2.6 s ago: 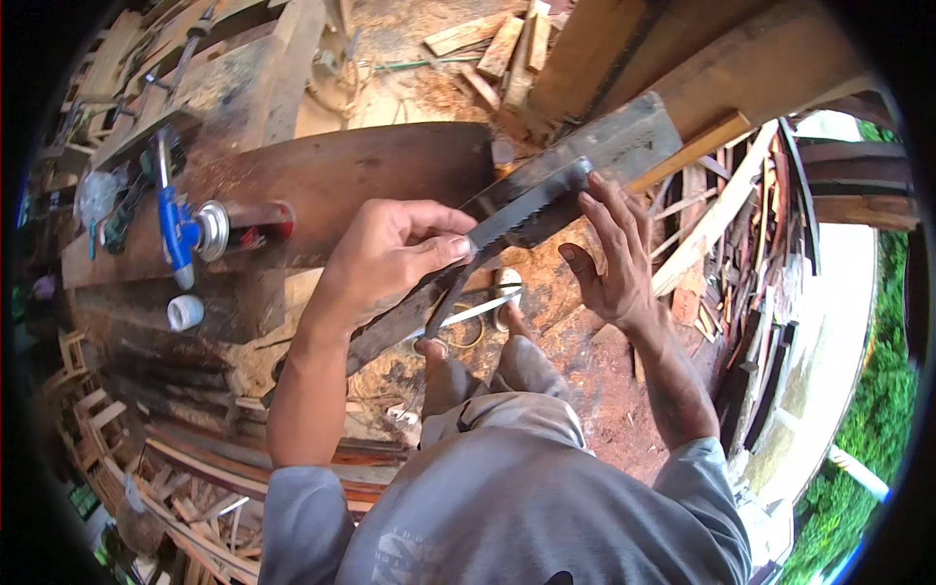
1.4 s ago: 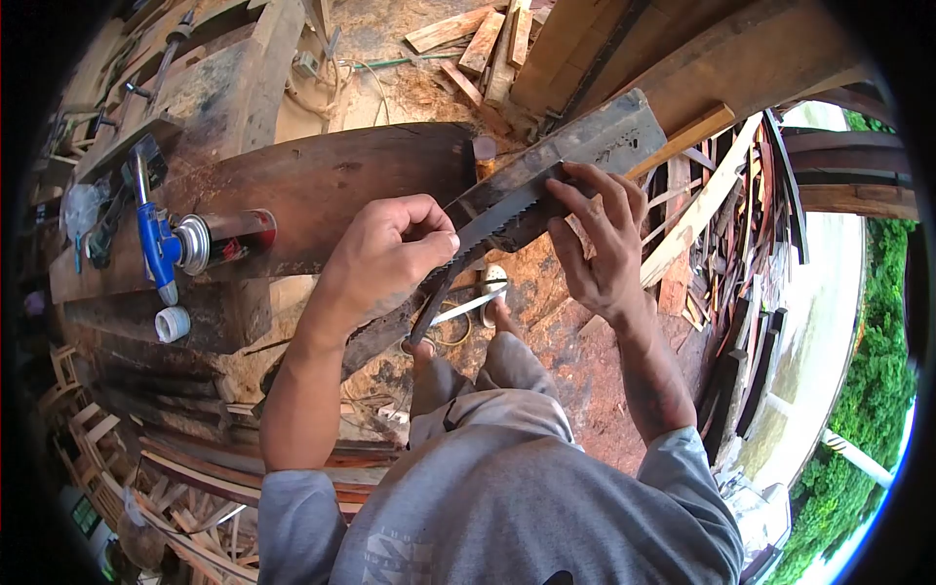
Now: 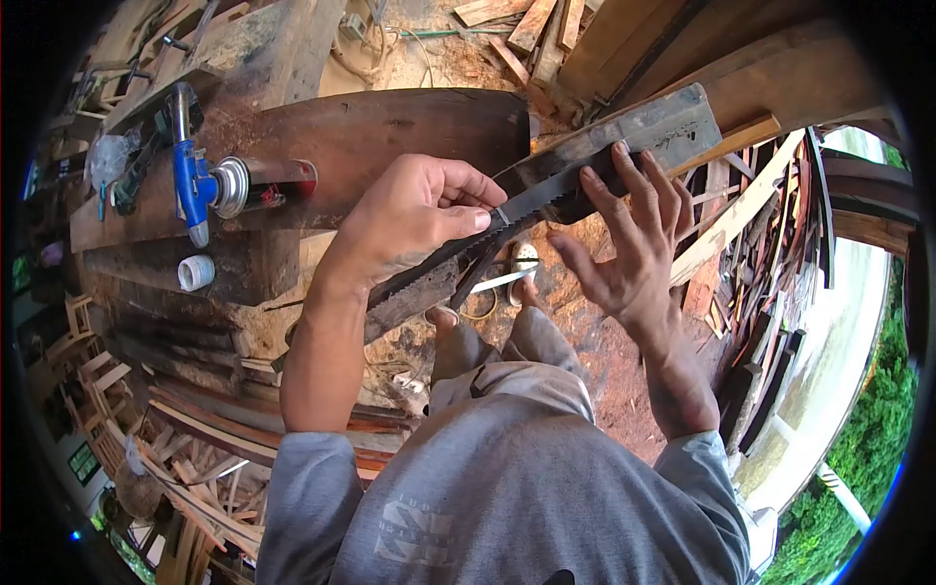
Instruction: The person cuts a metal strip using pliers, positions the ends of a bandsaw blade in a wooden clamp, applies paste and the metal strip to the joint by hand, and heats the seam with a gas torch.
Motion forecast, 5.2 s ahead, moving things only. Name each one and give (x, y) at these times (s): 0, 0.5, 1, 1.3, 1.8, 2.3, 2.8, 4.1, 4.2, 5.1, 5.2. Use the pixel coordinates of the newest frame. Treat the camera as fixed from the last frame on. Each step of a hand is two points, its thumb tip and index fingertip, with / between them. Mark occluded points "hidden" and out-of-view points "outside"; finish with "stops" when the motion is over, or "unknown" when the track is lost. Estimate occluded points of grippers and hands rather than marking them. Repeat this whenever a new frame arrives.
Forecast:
bandsaw blade: (502, 216) (509, 219) (518, 220) (527, 219) (534, 224) (532, 230) (517, 229) (521, 200) (524, 201) (513, 197) (514, 197)
left hand: (490, 221)/(499, 198) (483, 228)/(494, 215) (487, 225)/(499, 201) (484, 229)/(499, 195) (488, 215)/(498, 180) (486, 231)/(500, 206) (486, 229)/(487, 217) (498, 213)/(510, 200) stops
right hand: (554, 230)/(579, 172) (539, 219)/(584, 168) (535, 216)/(582, 165) (537, 214)/(582, 169) (538, 214)/(584, 165) (536, 217)/(583, 166) (537, 215)/(585, 164) (607, 207)/(584, 179) (601, 203)/(580, 179) (703, 145)/(695, 129) (670, 169)/(651, 156)

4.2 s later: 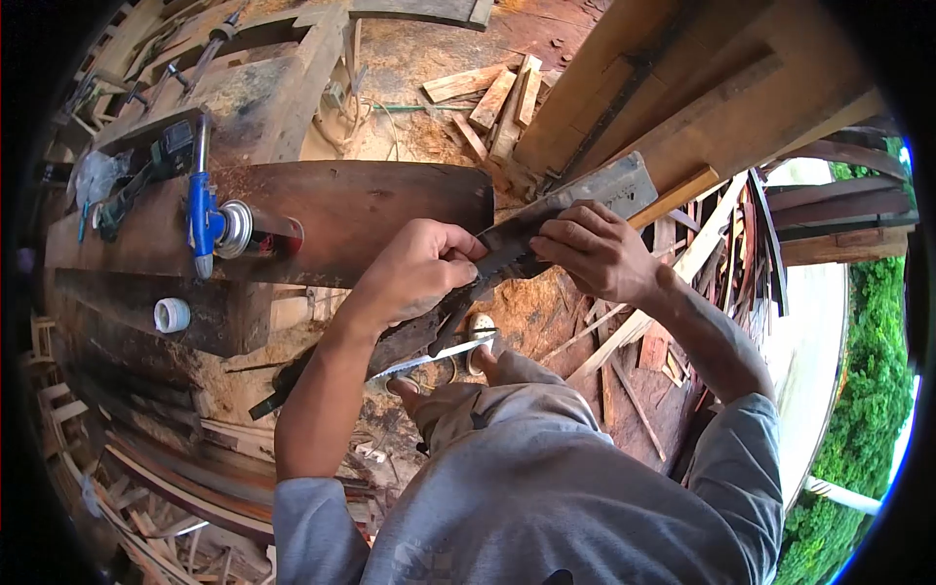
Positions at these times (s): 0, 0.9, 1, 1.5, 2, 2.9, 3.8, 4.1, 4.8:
bandsaw blade: (488, 265) (479, 262) (480, 261) (480, 270) (463, 264) (461, 263) (440, 255) (440, 255) (471, 235)
left hand: (474, 270)/(482, 260) (472, 267)/(485, 260) (474, 270)/(484, 260) (477, 271)/(487, 260) (476, 269)/(487, 256) (469, 269)/(471, 243) (443, 291)/(449, 260) (434, 296)/(451, 260) (465, 255)/(463, 227)
right hand: (557, 258)/(539, 239) (639, 201)/(631, 189) (613, 225)/(596, 215) (592, 217)/(588, 210) (601, 201)/(606, 193) (555, 280)/(557, 231) (606, 328)/(615, 300) (614, 322)/(621, 296) (558, 406)/(566, 384)

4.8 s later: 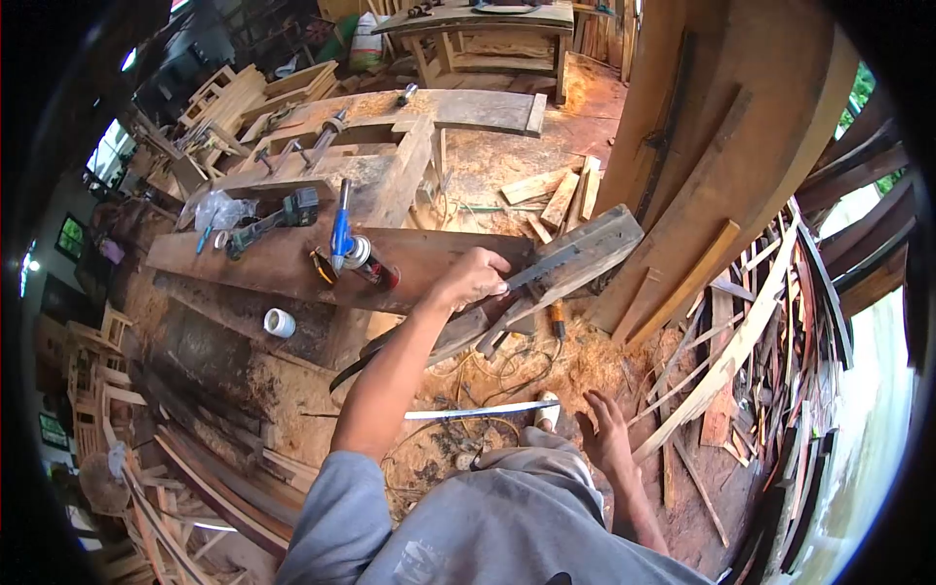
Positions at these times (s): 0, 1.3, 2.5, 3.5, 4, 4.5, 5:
bandsaw blade: (516, 281) (531, 279) (388, 353) stops
left hand: (504, 281)/(506, 268) (502, 288)/(505, 270) (363, 564)/(367, 563) (271, 455)/(272, 460) (196, 313)/(200, 312) (227, 249)/(228, 246) (232, 250)/(235, 249)
right hand: (581, 414)/(587, 391) (603, 375)/(601, 358) (407, 471)/(413, 466) (346, 478)/(353, 473) (241, 306)/(246, 306) (249, 300)/(253, 300) (248, 300)/(252, 301)

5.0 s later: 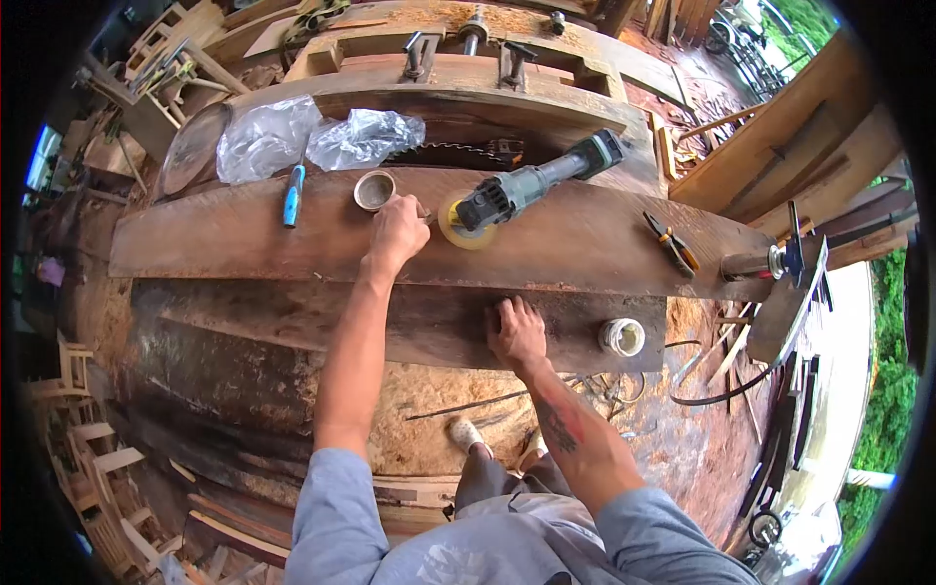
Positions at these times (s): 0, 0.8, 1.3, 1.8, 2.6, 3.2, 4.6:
small thin metal strip: (430, 218) (706, 449) (802, 418) (808, 390) hidden hidden hidden
left hand: (415, 213)/(417, 210) (700, 453)/(704, 430) (801, 424)/(804, 404) (808, 384)/(808, 373) (597, 327)/(579, 316) (596, 313)/(576, 304) (781, 364)/(776, 358)
right hand: (490, 310)/(502, 309) (707, 445)/(708, 432) (798, 430)/(801, 422) (808, 385)/(805, 380) (629, 346)/(611, 336) (630, 347)/(623, 342) (810, 309)/(811, 285)

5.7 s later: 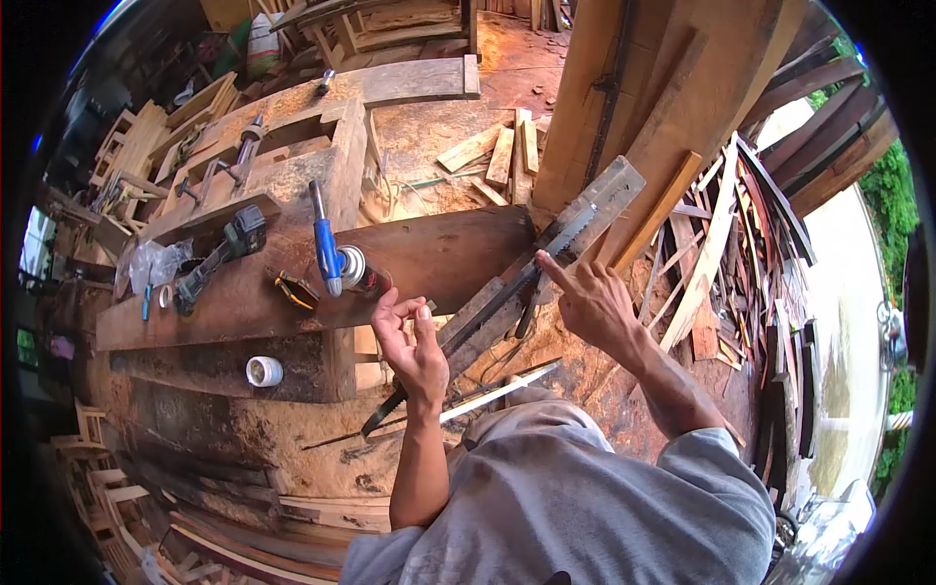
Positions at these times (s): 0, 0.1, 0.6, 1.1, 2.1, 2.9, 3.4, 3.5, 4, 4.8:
small thin metal strip: (430, 306) (429, 307) (519, 278) (513, 274) (509, 273) (508, 273) (507, 274) stops
left hand: (421, 305)/(395, 286) (420, 307)/(394, 288) (510, 271)/(501, 237) (509, 260)/(486, 227) (503, 257)/(480, 227) (498, 257)/(473, 227) (497, 255)/(470, 225) (496, 255)/(469, 225) (495, 254)/(471, 225) (494, 275)/(468, 257)
right hand: (568, 290)/(543, 249) (571, 291)/(551, 249) (575, 285)/(553, 245) (572, 289)/(538, 255) (563, 281)/(544, 264) (589, 272)/(562, 246) (571, 285)/(533, 248) (580, 293)/(541, 257) (567, 298)/(537, 252) (540, 306)/(512, 260)

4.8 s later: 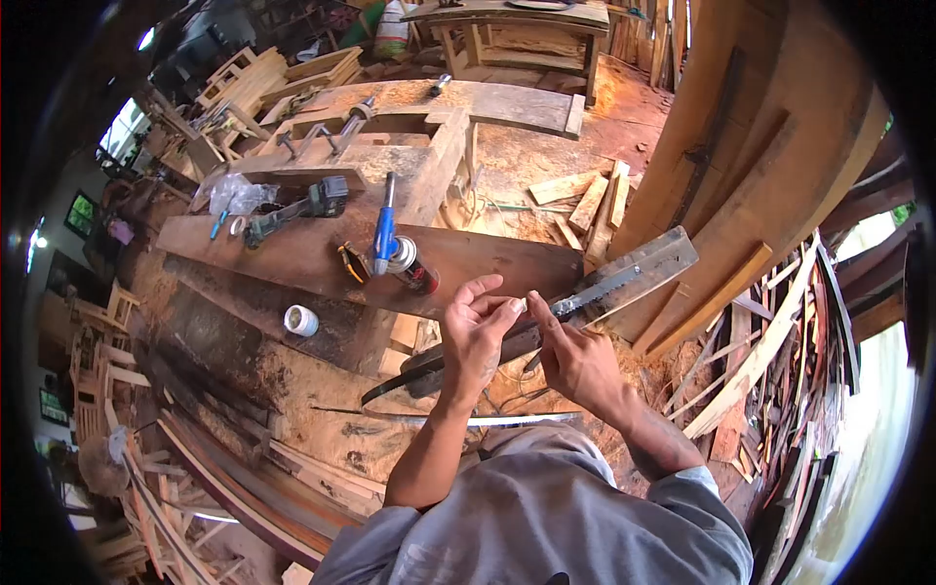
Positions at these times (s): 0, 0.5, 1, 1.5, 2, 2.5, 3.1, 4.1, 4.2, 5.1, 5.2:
small thin metal strip: (522, 304) (508, 309) (516, 307) hidden hidden hidden hidden (523, 333) (524, 334) (596, 314) (599, 310)
left hand: (515, 300)/(500, 277) (497, 307)/(474, 285) (496, 309)/(481, 286) (433, 328)/(425, 306) (430, 355)/(419, 342) (445, 370)/(432, 361) (462, 381)/(450, 373) (484, 331)/(484, 314) (496, 334)/(497, 315) (548, 329)/(547, 303) (552, 325)/(549, 298)
right hand: (553, 344)/(536, 292) (531, 334)/(518, 302) (524, 300)/(520, 304) (466, 322)/(473, 336) (442, 357)/(451, 362) (456, 361)/(458, 358) (488, 367)/(490, 366) (535, 327)/(528, 332) (530, 335)/(529, 335) (608, 312)/(605, 317) (611, 309)/(607, 314)

